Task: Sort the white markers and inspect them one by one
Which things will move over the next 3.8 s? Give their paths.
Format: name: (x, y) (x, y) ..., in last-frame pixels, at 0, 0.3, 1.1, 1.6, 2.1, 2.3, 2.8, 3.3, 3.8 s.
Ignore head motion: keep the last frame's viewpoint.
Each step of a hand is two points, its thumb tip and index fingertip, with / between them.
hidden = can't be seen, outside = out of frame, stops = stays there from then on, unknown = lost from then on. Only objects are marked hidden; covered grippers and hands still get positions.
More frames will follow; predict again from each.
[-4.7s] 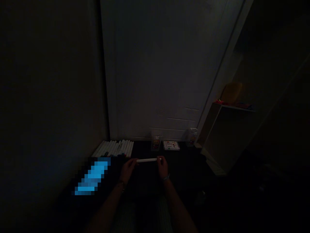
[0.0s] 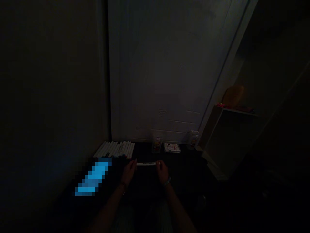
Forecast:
right hand: (158, 163)/(156, 164) (157, 161)/(155, 162) (156, 158)/(154, 158) (156, 161)/(154, 163) stops

